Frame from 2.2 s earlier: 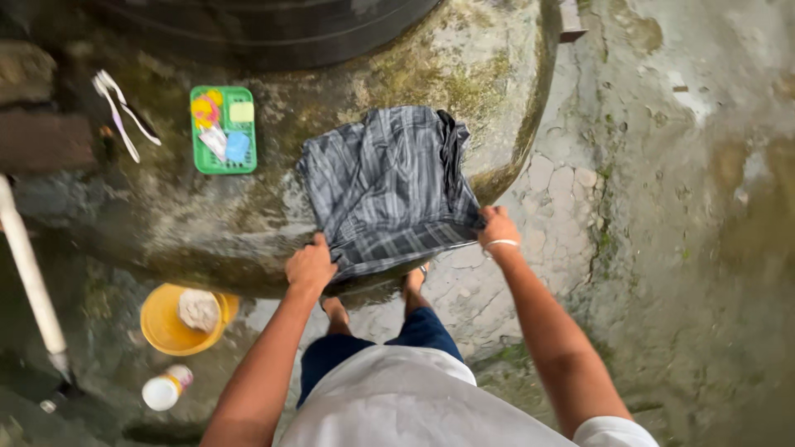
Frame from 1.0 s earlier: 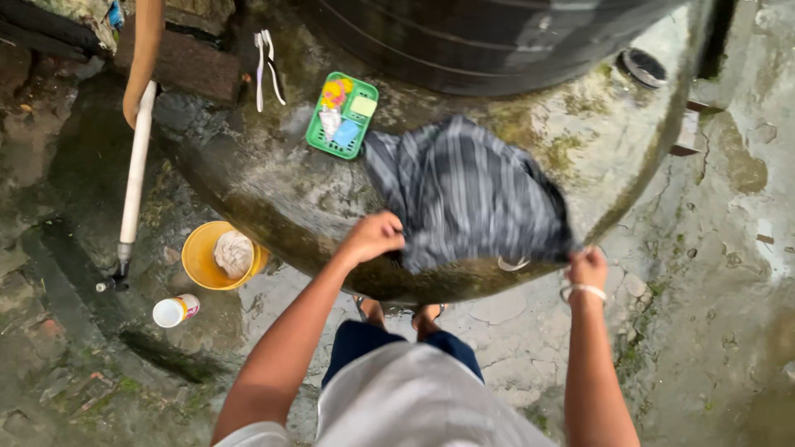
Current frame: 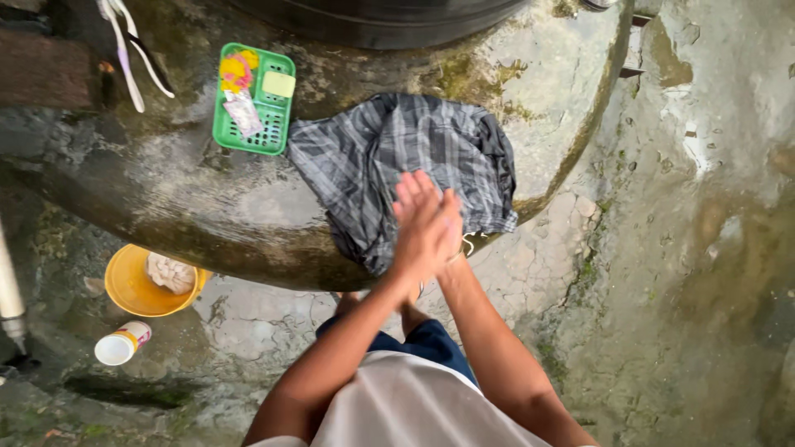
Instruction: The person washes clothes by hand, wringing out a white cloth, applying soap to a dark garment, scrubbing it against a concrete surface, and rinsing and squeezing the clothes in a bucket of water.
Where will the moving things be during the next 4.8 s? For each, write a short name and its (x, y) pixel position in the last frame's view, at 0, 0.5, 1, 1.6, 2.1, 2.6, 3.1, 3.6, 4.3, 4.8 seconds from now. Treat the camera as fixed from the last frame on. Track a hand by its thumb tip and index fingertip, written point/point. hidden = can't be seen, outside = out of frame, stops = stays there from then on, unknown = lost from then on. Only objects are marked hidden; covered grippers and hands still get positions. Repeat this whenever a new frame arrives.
dark gray plaid shorts: (404, 168) (404, 168) (381, 178) (409, 160) (384, 164) (378, 162) (423, 143) (412, 161) (415, 150) (411, 149)
blue soap bar: hidden hidden hidden (386, 181) (370, 186) (353, 192) (333, 198) hidden hidden (338, 170)
left hand: (444, 222)/(449, 199) (479, 203)/(475, 181) (349, 174)/(341, 164) (397, 172)/(392, 164) (361, 189)/(364, 178) (356, 188)/(358, 179) (336, 184)/(326, 176) (373, 134)/(372, 134) (394, 146)/(396, 134) (332, 153)/(342, 155)
right hand: (451, 190)/(418, 170) (491, 170)/(446, 160) (431, 263)/(421, 221) (432, 220)/(429, 205) (417, 228)/(411, 181) (408, 225)/(395, 218) (512, 134)/(490, 112) (429, 217)/(441, 176) (452, 220)/(440, 191) (481, 160)/(475, 144)

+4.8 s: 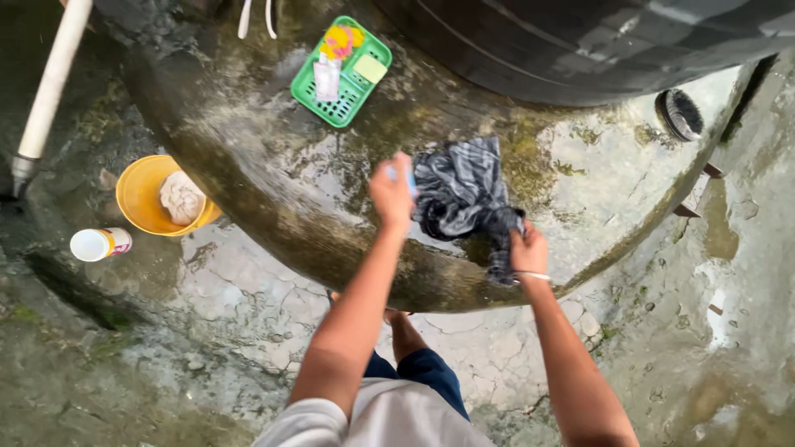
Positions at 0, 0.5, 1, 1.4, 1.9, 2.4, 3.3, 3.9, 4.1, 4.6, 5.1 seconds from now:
dark gray plaid shorts: (466, 196) (465, 169) (476, 219) (487, 216) (517, 206) (456, 190) (505, 191) (469, 181) (475, 198) (473, 185) (463, 196)
blue soap bar: (405, 180) (327, 83) stops
left hand: (401, 164)/(407, 171) (384, 146)/(391, 140) (486, 242)/(479, 228) (481, 178)/(489, 158) (447, 155)/(457, 115) (450, 157)/(444, 128) (443, 120)/(452, 98) (466, 143)/(457, 142) (467, 190)/(459, 192) (459, 158)/(446, 150) (473, 185)/(464, 178)
right hand: (518, 237)/(519, 221) (547, 222)/(533, 195) (417, 259)/(459, 228) (430, 286)/(441, 254) (481, 303)/(480, 280) (429, 254)/(454, 213) (501, 274)/(528, 261) (426, 241)/(460, 223) (430, 237)/(461, 222) (433, 250)/(478, 219) (422, 253)/(466, 225)

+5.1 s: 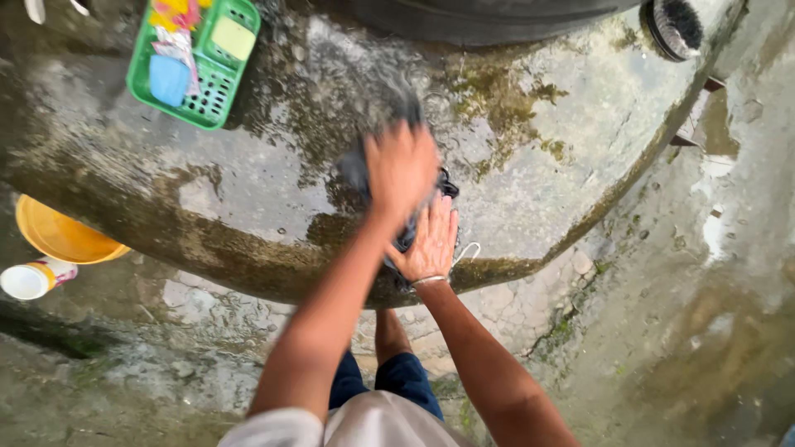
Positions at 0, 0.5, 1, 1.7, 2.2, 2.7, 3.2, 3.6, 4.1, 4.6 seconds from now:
dark gray plaid shorts: (400, 186) (393, 191) (350, 229) (359, 181) (366, 189) (361, 195) (361, 195) (389, 182) (414, 237) (431, 250)
blue soap bar: (169, 79) (169, 79) (169, 79) (169, 79) (189, 105) (215, 138) (249, 181) (236, 183) (201, 190) (201, 190)
left hand: (427, 152)/(415, 144) (364, 36)/(364, 31) (380, 150)/(369, 153) (245, 61)/(240, 52) (199, 59)/(191, 46) (418, 218)/(419, 187) (326, 145)/(317, 129) (203, 79)/(187, 61) (459, 242)/(467, 205) (513, 139)/(517, 74)
right hand: (381, 242)/(429, 199) (410, 245)/(431, 226) (335, 252)/(384, 210) (417, 235)/(424, 220) (417, 224)/(447, 193) (431, 208)/(396, 171) (355, 200)/(332, 179) (353, 199)/(373, 137) (475, 176)/(476, 168) (508, 161)/(502, 127)

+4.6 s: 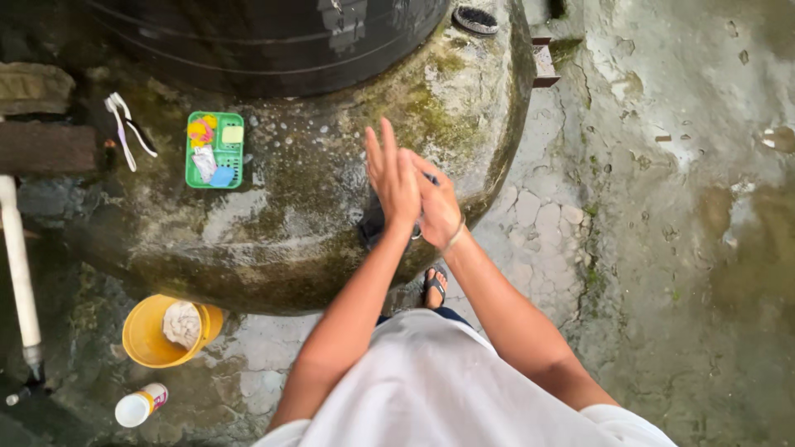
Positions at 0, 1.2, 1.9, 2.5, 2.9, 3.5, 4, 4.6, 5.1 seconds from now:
dark gray plaid shorts: (379, 223) (404, 194) (416, 194) (398, 198) (384, 216) (428, 184) (439, 199) (405, 190) (366, 220)
left hand: (402, 152)/(383, 123) (374, 149)/(367, 153) (385, 174)/(381, 152) (351, 162)/(369, 165) (315, 153)/(312, 170) (399, 150)/(399, 161) (389, 160)/(395, 166) (380, 173)/(365, 157) (346, 182)/(347, 172)
right hand: (412, 167)/(403, 155) (412, 187)/(410, 173) (411, 204)/(396, 188) (411, 185)/(402, 181) (377, 220)/(380, 191) (406, 159)/(384, 162) (409, 162)/(384, 171) (386, 152)/(369, 136) (346, 170)/(331, 154)

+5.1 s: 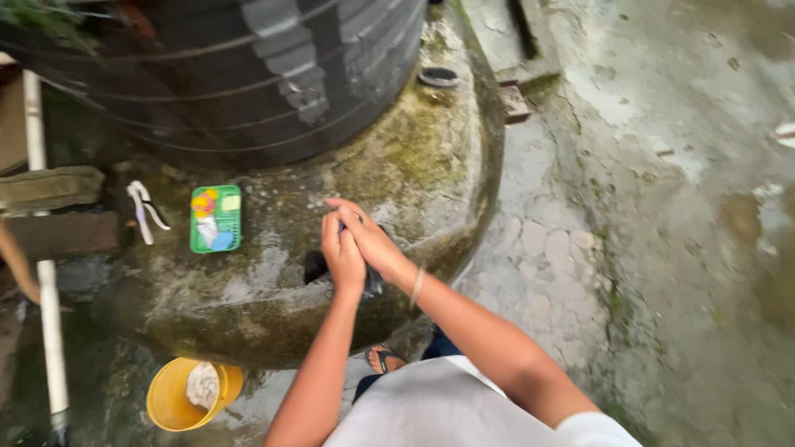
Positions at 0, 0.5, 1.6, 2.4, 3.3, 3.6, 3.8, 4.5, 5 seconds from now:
dark gray plaid shorts: (348, 263) (359, 265) (367, 249) (375, 271) (470, 320) (502, 326) (482, 310) (476, 314) (481, 295)
left hand: (344, 227)/(346, 218) (329, 210)/(325, 209) (300, 245)/(309, 240) (388, 256)/(383, 253) (447, 350)/(421, 338) (462, 335)/(456, 328) (472, 337)/(456, 345) (474, 334)/(460, 337) (460, 311)/(471, 305)
right hand: (339, 217)/(329, 201) (354, 227)/(347, 232) (391, 209)/(380, 218) (416, 261)/(398, 268) (458, 288)/(456, 297) (493, 311)/(474, 317) (456, 294)/(445, 298) (465, 281)/(472, 298) (455, 296)/(477, 291)

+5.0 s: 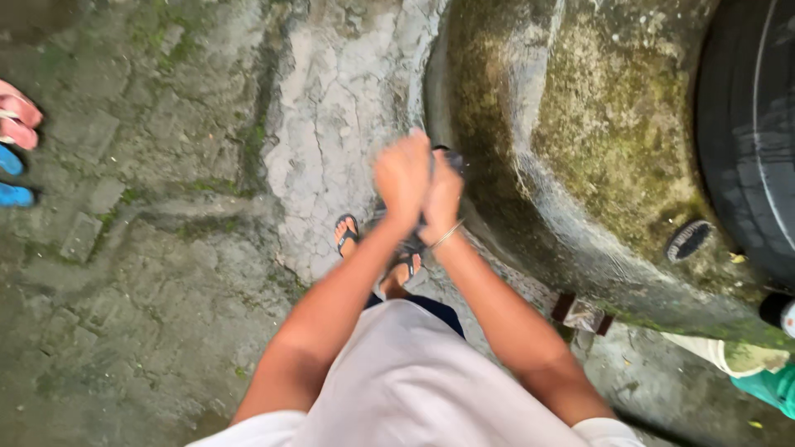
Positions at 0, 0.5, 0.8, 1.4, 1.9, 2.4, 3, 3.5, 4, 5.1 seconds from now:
dark gray plaid shorts: (429, 180) (402, 161) (402, 177) (380, 168) (392, 164) (418, 150) (389, 171) (390, 135) (455, 186) (394, 220)
left hand: (431, 145)/(426, 163) (427, 133)/(430, 152) (446, 140)/(437, 120) (401, 122)/(418, 141) (434, 110)/(443, 110) (420, 130)/(421, 104) (430, 123)/(434, 135) (393, 141)/(417, 149) (458, 183)/(462, 196) (467, 160)/(452, 137)
right hand: (437, 154)/(431, 180) (449, 135)/(438, 161) (460, 119)/(446, 122) (415, 140)/(414, 161) (433, 125)/(425, 100) (443, 110)/(432, 130) (435, 119)/(431, 90) (443, 130)/(433, 156) (497, 124)/(451, 123) (476, 154)/(454, 148)

